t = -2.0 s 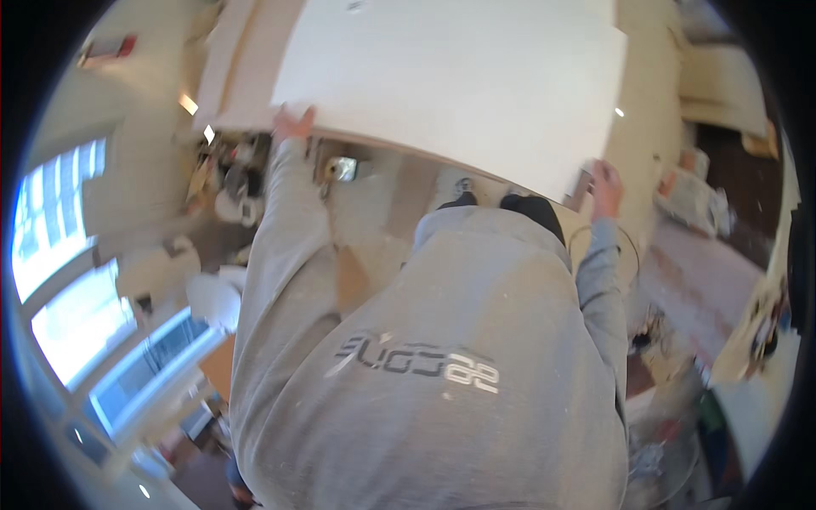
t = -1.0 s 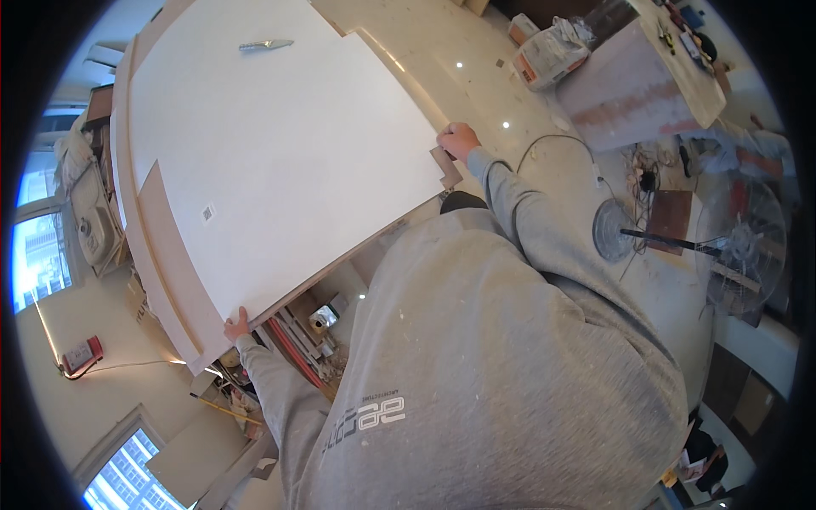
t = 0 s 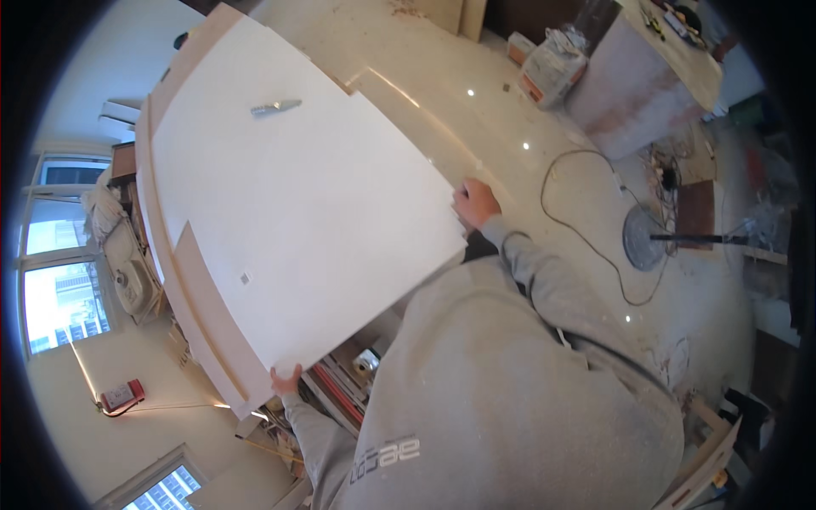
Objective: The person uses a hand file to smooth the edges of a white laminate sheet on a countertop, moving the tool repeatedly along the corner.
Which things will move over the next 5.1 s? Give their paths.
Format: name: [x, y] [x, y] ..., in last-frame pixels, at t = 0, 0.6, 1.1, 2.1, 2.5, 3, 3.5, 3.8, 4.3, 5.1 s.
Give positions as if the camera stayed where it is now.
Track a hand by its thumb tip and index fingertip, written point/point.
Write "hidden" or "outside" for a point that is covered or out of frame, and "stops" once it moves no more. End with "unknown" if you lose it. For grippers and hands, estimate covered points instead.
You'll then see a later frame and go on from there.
white laminate sheet: [293, 198] [296, 197] [295, 201] [312, 173] [315, 167] [307, 168] [308, 159] [311, 156] [310, 154] [323, 162]
left hand: [298, 357]/[266, 358] [303, 363]/[274, 362] [295, 356]/[270, 357] [409, 303]/[418, 253] [408, 304]/[420, 256] [417, 303]/[418, 255] [349, 125]/[352, 108] [355, 111]/[358, 103] [358, 108]/[356, 104] [364, 101]/[356, 104]
right hand: [454, 187]/[461, 188] [457, 193]/[464, 193] [456, 192]/[463, 192] [453, 213]/[456, 209] stops

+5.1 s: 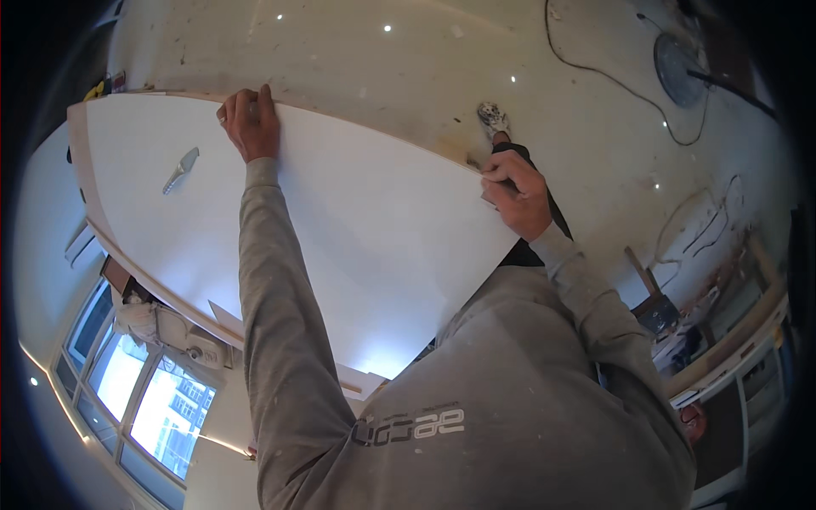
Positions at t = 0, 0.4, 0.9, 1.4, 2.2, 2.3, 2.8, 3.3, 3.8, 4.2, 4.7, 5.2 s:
white laminate sheet: [287, 223] [298, 227] [299, 228] [296, 227] [299, 228] [297, 227] [248, 236] [255, 255] [251, 236] [250, 206] [219, 144] [219, 144]
left hand: [270, 83]/[263, 94] [270, 81]/[262, 90] [266, 81]/[259, 90] [267, 82]/[260, 91] [266, 81]/[259, 88] [267, 81]/[259, 89] [276, 90]/[261, 82] [387, 179]/[362, 165] [395, 157]/[365, 143] [390, 161]/[362, 147] [380, 175]/[333, 153] [376, 180]/[317, 144]
right hand: [489, 181]/[497, 179] [485, 186]/[493, 173] [483, 183]/[493, 175] [481, 175]/[488, 174] [479, 183]/[489, 175] [476, 186]/[496, 164] [466, 198]/[468, 155] [453, 195]/[462, 149] [574, 193]/[588, 168] [624, 232]/[623, 229] [666, 152]/[667, 149] unknown

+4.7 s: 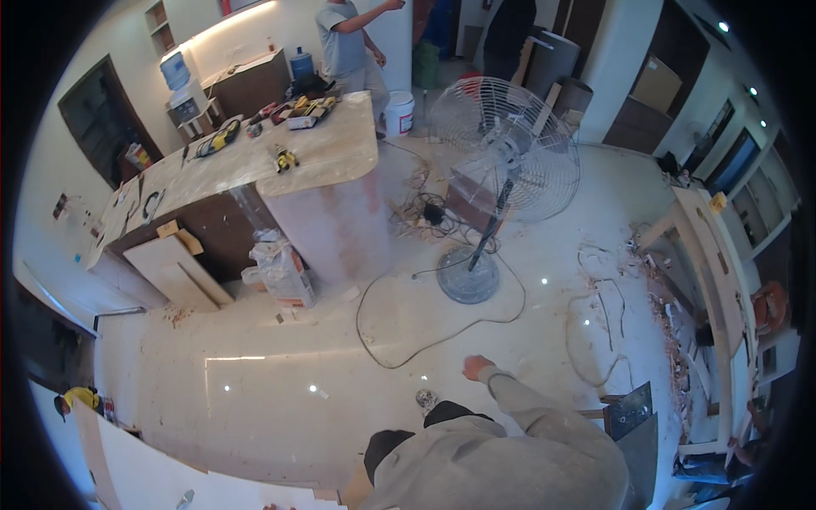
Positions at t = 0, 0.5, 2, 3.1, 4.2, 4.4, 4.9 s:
white laminate sheet: [204, 491] [204, 491] [204, 491] outside stops
hand file with black and yellow handle: hidden hidden [300, 213] [340, 482] [340, 495] [337, 488] [338, 495]
left hand: [296, 505]/[267, 499] [297, 509]/[258, 495] outside [320, 490]/[274, 488] stops
right hand: [460, 369]/[464, 364] [369, 261]/[369, 257] [310, 228]/[310, 226] [337, 488]/[332, 476] [332, 497]/[332, 488] [333, 492]/[334, 483] [328, 499]/[330, 487]

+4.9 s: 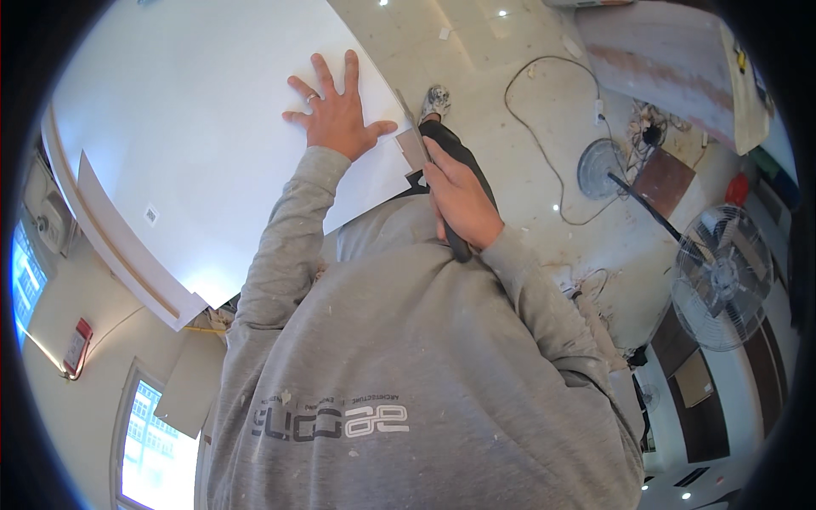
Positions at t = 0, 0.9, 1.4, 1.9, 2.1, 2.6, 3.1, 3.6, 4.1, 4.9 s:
white laminate sheet: [214, 112] [215, 119] [203, 95] [196, 70] [196, 69] [192, 72] [187, 67] [184, 66] stops
hand file with black and yellow handle: [430, 166] [424, 147] [436, 129] [459, 138] [444, 141] [421, 124] [355, 65] [347, 54] [342, 51] [351, 45]
left hand: [388, 122]/[353, 51] [391, 123]/[358, 50] [393, 126]/[356, 50] [369, 98]/[323, 30] [355, 87]/[326, 12] [319, 82]/[317, 3] [334, 76]/[316, 3] unknown
right hand: [424, 161]/[423, 140] [420, 142]/[419, 122] [432, 130]/[432, 116] [458, 134]/[454, 122] [442, 135]/[437, 120] [417, 114]/[411, 98] [347, 53]/[350, 45] [340, 36]/[347, 27] [334, 35]/[340, 32] [343, 25]/[346, 21]

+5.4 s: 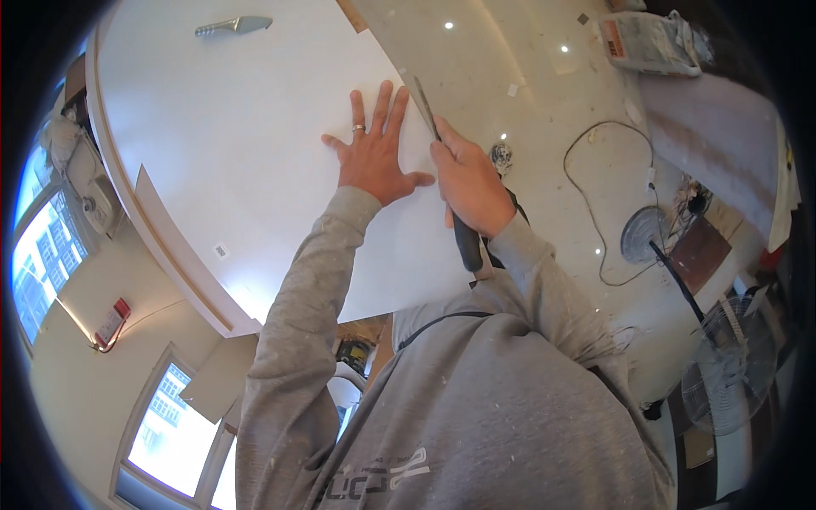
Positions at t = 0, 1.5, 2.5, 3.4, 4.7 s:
white laminate sheet: [261, 134] [279, 158] hidden [283, 163] [283, 163]
hand file with black and yellow handle: [445, 163] [458, 175] [469, 195] [468, 194] [477, 205]
left hand: [423, 174]/[405, 89] [438, 167]/[417, 86] unknown
right hand: [439, 147]/[437, 125] [444, 155]/[446, 133] [445, 160]/[447, 137] [443, 161]/[445, 139] [456, 172]/[458, 149]

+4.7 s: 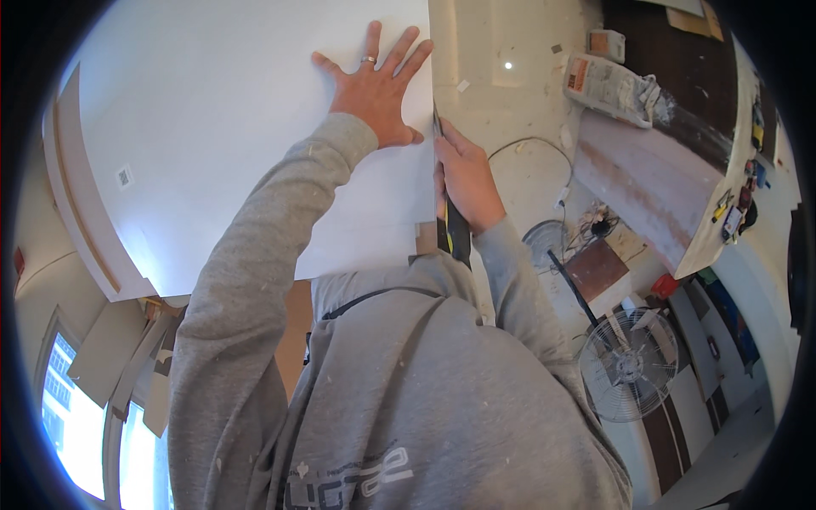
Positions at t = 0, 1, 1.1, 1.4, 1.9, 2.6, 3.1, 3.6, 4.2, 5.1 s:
hand file with black and yellow handle: [445, 176] [446, 182] [444, 179] [442, 180] [443, 182] [448, 196] [445, 193] [444, 196] [443, 193] [443, 181]
right hand: [439, 137]/[437, 118] [437, 144]/[436, 125] [437, 146]/[436, 126] [437, 150]/[436, 129] [436, 150]/[439, 131] [440, 150]/[440, 129] [439, 154]/[438, 133] [441, 162]/[442, 139] stops

